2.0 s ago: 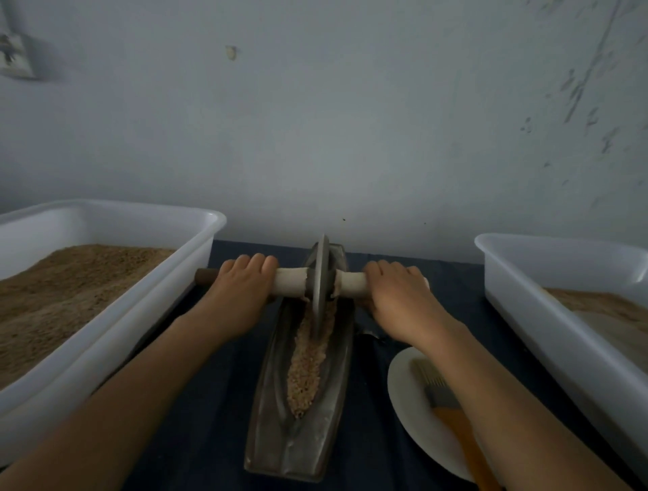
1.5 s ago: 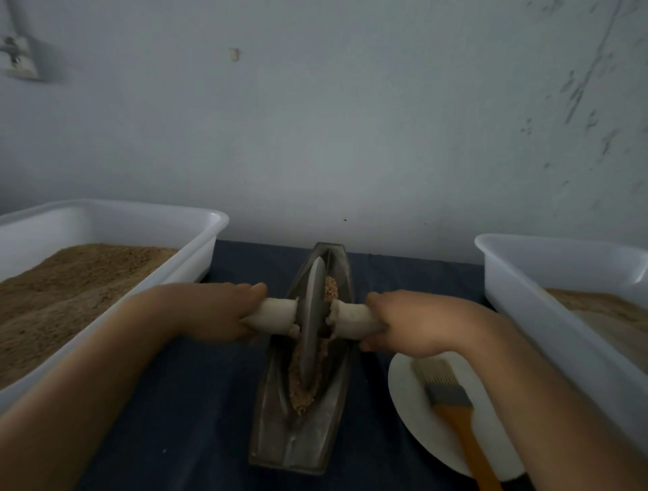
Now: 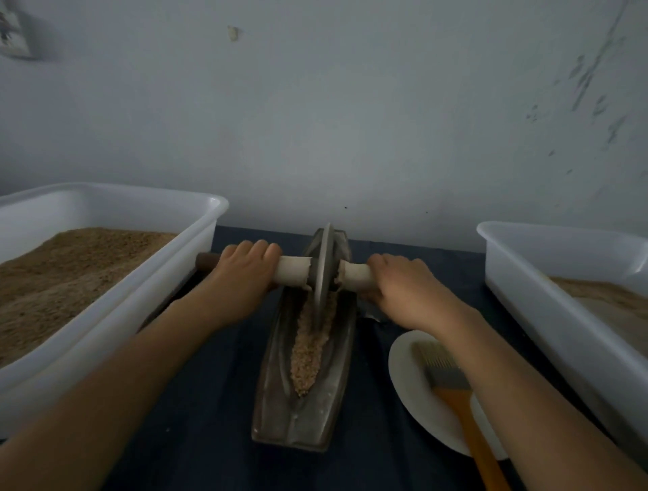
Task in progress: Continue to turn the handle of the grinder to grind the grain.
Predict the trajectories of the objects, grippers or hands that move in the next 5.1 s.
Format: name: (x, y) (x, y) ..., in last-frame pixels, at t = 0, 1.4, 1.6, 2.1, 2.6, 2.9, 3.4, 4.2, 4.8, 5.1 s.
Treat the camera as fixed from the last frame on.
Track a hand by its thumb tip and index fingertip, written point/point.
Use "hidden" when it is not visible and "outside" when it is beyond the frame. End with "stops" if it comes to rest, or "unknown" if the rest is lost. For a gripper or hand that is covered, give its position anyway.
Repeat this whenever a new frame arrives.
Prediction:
metal grinding wheel with handles: (324, 273) (319, 291) (312, 309) (325, 269) (310, 309) (321, 282) (319, 291) (326, 266) (317, 305) (323, 275)
left hand: (284, 278)/(283, 255) (276, 304)/(278, 278) (257, 327)/(261, 306) (283, 275)/(284, 253) (257, 327)/(265, 304) (275, 297)/(273, 277) (275, 303)/(281, 276) (282, 272)/(285, 249) (262, 319)/(272, 297) (278, 282)/(279, 260)
right hand: (361, 291)/(367, 273) (358, 314)/(365, 293) (357, 335)/(365, 312) (366, 284)/(366, 267) (356, 334)/(365, 306) (357, 295)/(363, 273) (357, 313)/(367, 292) (367, 281)/(369, 265) (358, 332)/(367, 311) (361, 289)/(367, 275)

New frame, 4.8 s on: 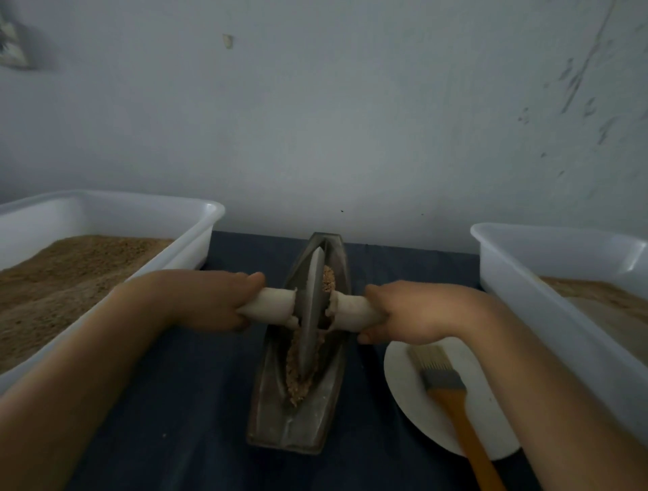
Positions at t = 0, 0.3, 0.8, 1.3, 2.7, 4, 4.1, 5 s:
metal grinding wheel with handles: (312, 309) (318, 279) (315, 291) (315, 287) (320, 271) (314, 298) (311, 310) (316, 287)
left hand: (258, 323)/(267, 302) (274, 286)/(275, 264) (271, 301)/(277, 275) (269, 296)/(273, 277) (280, 276)/(281, 254) (270, 312)/(274, 289) (262, 328)/(268, 304) (275, 297)/(277, 271)
right hand: (353, 335)/(362, 314) (356, 293)/(362, 278) (351, 310)/(361, 292) (352, 305)/(361, 288) (359, 281)/(362, 264) (357, 318)/(362, 300) (359, 336)/(365, 320) (360, 301)/(363, 287)

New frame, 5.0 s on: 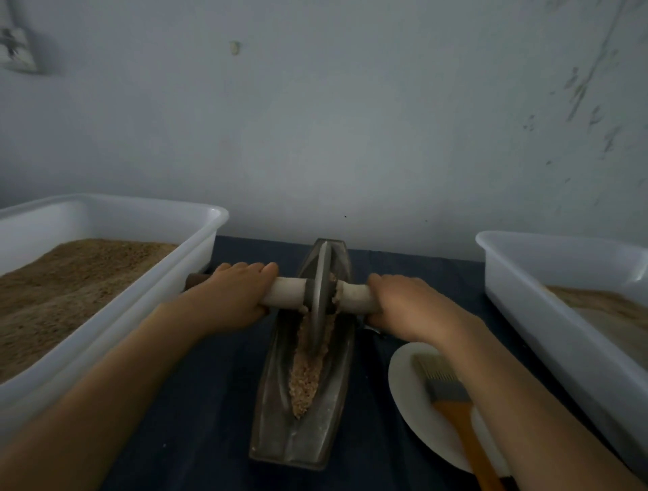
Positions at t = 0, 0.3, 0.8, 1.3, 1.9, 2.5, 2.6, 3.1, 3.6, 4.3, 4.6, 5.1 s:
metal grinding wheel with handles: (320, 295) (312, 323) (323, 281) (314, 320) (324, 282) (311, 324) (310, 317) (322, 287) (307, 323) (319, 296) (312, 324) (322, 284)
left hand: (279, 304)/(281, 278) (259, 341)/(269, 317) (285, 284)/(285, 264) (259, 337)/(273, 312) (281, 285)/(286, 263) (256, 344)/(270, 320) (260, 337)/(272, 314) (279, 292)/(281, 270) (255, 347)/(268, 320) (274, 302)/(281, 275) (253, 345)/(270, 320) (277, 284)/(284, 264)
right hand: (364, 309)/(368, 295) (365, 355)/(373, 341) (363, 292)/(364, 277) (366, 347)/(373, 336) (360, 293)/(364, 277) (366, 354)/(375, 341) (363, 345)/(371, 330) (362, 300)/(366, 281) (367, 350)/(374, 339) (365, 309)/(367, 294) (367, 351)/(373, 337) (362, 295)/(367, 285)

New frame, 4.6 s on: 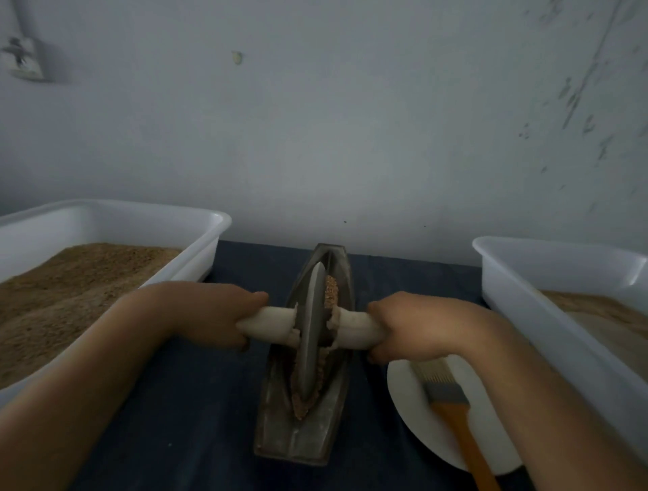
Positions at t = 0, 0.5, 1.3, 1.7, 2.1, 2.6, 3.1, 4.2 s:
metal grinding wheel with handles: (313, 327) (323, 288) (315, 314) (322, 285) (314, 324) (321, 294) (316, 314) (315, 317)
left hand: (256, 347)/(272, 323) (279, 287)/(285, 268) (263, 330)/(274, 310) (279, 289)/(284, 268) (259, 344)/(273, 319) (275, 299)/(280, 277) (266, 328)/(279, 304) (263, 334)/(277, 309)
right hand: (367, 353)/(372, 339) (362, 299)/(366, 289) (363, 335)/(366, 319) (364, 294)/(365, 278) (364, 355)/(370, 341) (361, 310)/(368, 297) (362, 338)/(368, 326) (366, 343)/(368, 331)

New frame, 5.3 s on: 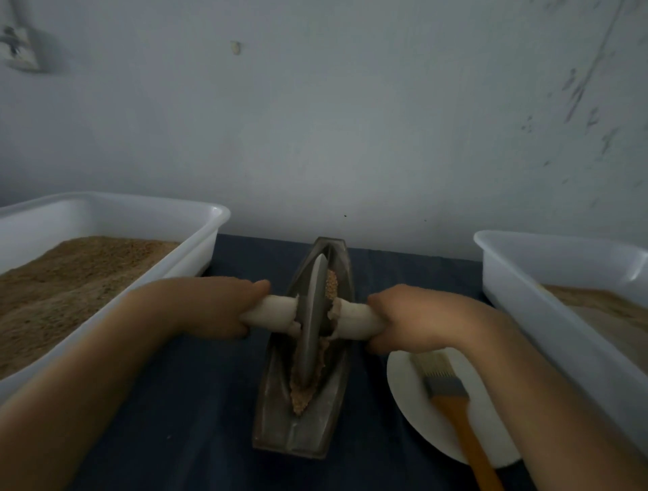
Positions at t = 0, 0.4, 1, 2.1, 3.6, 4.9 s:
metal grinding wheel with handles: (314, 317) (319, 294) (317, 303) (316, 307) (315, 300) (324, 281)
left hand: (260, 332)/(274, 308) (274, 298)/(280, 278) (268, 313)/(282, 286) (266, 321)/(279, 295) (267, 313)/(276, 292) (277, 285)/(285, 263)
right hand: (367, 344)/(372, 330) (363, 309)/(368, 297) (365, 325)/(368, 309) (363, 331)/(364, 313) (358, 317)/(366, 304) (358, 295)/(364, 277)

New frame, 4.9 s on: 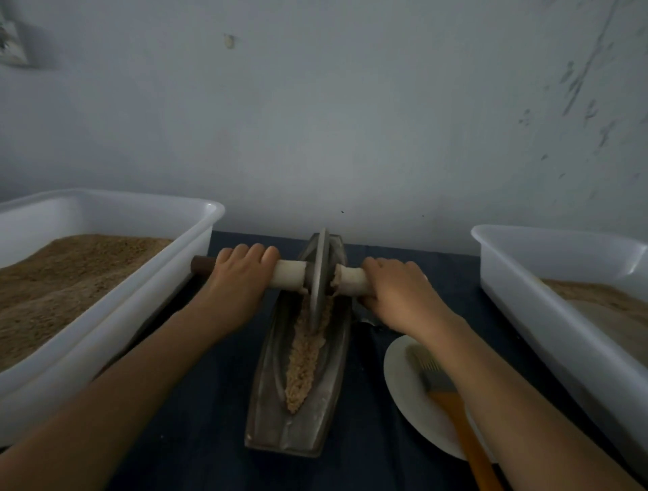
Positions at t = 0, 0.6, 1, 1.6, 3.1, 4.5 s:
metal grinding wheel with handles: (320, 277) (304, 318) (317, 282) (305, 319) (317, 287) (316, 293)
left hand: (272, 282)/(280, 259) (248, 338)/(265, 312) (269, 285)/(276, 264) (244, 340)/(267, 315) (265, 291)/(273, 270) (281, 304)/(280, 277)
right hand: (355, 291)/(360, 273) (361, 346)/(368, 335) (357, 294)/(361, 279) (360, 346)/(369, 335) (356, 295)/(358, 279) (361, 307)/(363, 295)

